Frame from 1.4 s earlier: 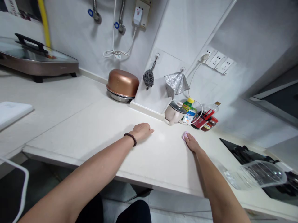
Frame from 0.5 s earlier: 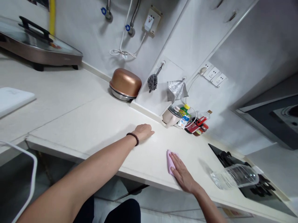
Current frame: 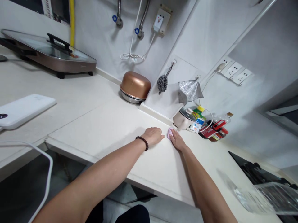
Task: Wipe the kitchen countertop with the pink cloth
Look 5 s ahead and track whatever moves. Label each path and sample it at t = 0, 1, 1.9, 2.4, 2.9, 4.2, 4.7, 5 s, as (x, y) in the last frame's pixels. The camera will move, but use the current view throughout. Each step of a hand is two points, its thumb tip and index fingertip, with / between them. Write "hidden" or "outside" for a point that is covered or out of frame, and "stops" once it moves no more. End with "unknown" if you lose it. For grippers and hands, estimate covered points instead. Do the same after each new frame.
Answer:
pink cloth: (170, 134) (178, 144) (160, 157) (155, 152) hidden hidden (116, 143) (118, 146)
left hand: (164, 136)/(159, 137) (163, 130)/(159, 133) (155, 116)/(155, 122) (151, 108)/(149, 113) (147, 104)/(145, 109) (141, 99)/(139, 106) (152, 110)/(152, 118) (150, 143)/(149, 132)
right hand: (170, 135)/(170, 130) (178, 146)/(178, 139) (161, 165)/(159, 149) (155, 159)/(153, 145) (151, 124)/(153, 120) (133, 126)/(133, 119) (117, 165)/(113, 146) (126, 156)/(125, 140)

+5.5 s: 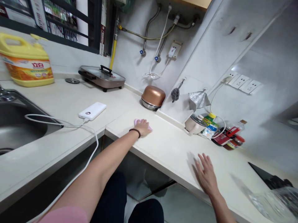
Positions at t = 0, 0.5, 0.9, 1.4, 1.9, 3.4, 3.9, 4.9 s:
pink cloth: (140, 125) (147, 127) (161, 128) (141, 111) (135, 113) (170, 159) (164, 136) (197, 176)
left hand: (152, 132)/(149, 126) (160, 134)/(157, 126) (167, 132)/(166, 128) (147, 112)/(144, 110) (143, 115)/(140, 112) (181, 166)/(178, 157) (172, 142)/(169, 138) (206, 180)/(205, 167)
right hand: (196, 164)/(198, 156) (208, 172)/(203, 168) (208, 173)/(204, 172) unknown

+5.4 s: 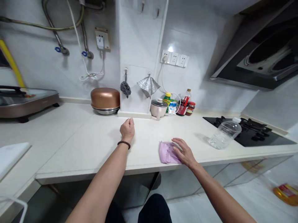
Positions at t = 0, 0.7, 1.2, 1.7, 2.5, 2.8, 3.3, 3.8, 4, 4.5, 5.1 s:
pink cloth: (169, 153) (159, 128) (153, 126) (164, 122) (183, 134) (186, 144) (186, 137) (177, 121) (170, 120) (169, 128) (188, 139)
left hand: (131, 120)/(133, 126) (139, 120)/(140, 128) (142, 121)/(142, 129) (139, 122)/(138, 130) (141, 122)/(140, 130) (143, 123)/(141, 131) (151, 129)/(146, 135) (152, 129)/(148, 136) (152, 129)/(147, 136) (146, 127)/(142, 133) (146, 125)/(144, 133)
right hand: (173, 149)/(171, 142) (159, 127)/(159, 127) (153, 127)/(151, 124) (164, 123)/(163, 122) (183, 135)/(182, 132) (187, 149)/(184, 141) (186, 138)/(185, 134) (175, 122)/(176, 120) (168, 121)/(169, 119) (169, 130)/(168, 126) (190, 142)/(188, 137)

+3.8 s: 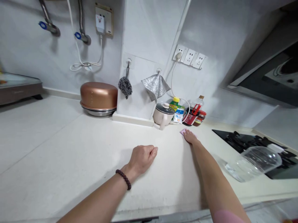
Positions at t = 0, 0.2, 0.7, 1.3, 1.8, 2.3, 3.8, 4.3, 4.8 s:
pink cloth: (183, 133) (174, 130) (174, 141) (199, 161) (153, 180) (205, 183) (202, 169) (191, 147) (180, 140)
left hand: (156, 148)/(148, 157) (155, 147)/(147, 156) (146, 142)/(140, 151) (147, 140)/(143, 151) (143, 138)/(141, 148) (142, 138)/(138, 148) (146, 140)/(141, 150) stops
right hand: (180, 133)/(181, 130) (173, 131)/(174, 128) (174, 144)/(173, 138) (201, 166)/(198, 156) (149, 193)/(145, 170) (207, 193)/(200, 174) (203, 176)/(199, 163) (192, 149)/(190, 143) (181, 140)/(180, 136)

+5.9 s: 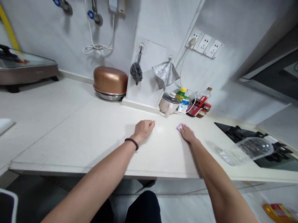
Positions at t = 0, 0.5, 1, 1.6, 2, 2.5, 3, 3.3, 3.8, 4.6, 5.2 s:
pink cloth: (180, 128) (161, 127) (169, 157) (155, 122) (155, 138) (202, 143) (196, 136) (196, 151) (196, 143) (182, 127) (187, 159)
left hand: (154, 122)/(151, 131) (151, 121)/(150, 130) (152, 122)/(150, 130) (151, 121)/(150, 129) (150, 121)/(149, 129) (151, 121)/(148, 130) (152, 121)/(148, 130) (152, 122)/(148, 131) (158, 127)/(152, 135) (156, 126)/(151, 134) (154, 125)/(151, 133)
right hand: (180, 128)/(181, 124) (160, 130)/(159, 123) (169, 166)/(164, 151) (154, 123)/(154, 118) (155, 143)/(152, 133) (203, 146)/(201, 141) (195, 137)/(195, 132) (197, 156)/(195, 146) (198, 147)/(195, 140) (183, 128)/(182, 124) (188, 168)/(182, 152)

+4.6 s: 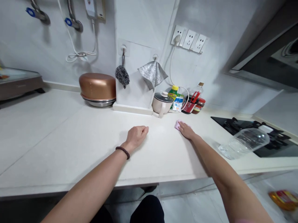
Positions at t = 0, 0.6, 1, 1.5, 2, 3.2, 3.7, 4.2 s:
pink cloth: (178, 125) (183, 159) (171, 129) (165, 135) (163, 140) (148, 146) (141, 149) (134, 152)
left hand: (148, 128)/(143, 137) (146, 127)/(143, 136) (146, 127)/(143, 135) (143, 125)/(141, 133) (146, 125)/(143, 134) (144, 122)/(144, 130) (144, 123)/(145, 127) (136, 117)/(138, 124)
right hand: (179, 127)/(178, 122) (185, 168)/(178, 152) (169, 130)/(169, 125) (163, 139)/(161, 131) (163, 146)/(159, 136) (149, 152)/(144, 140) unknown

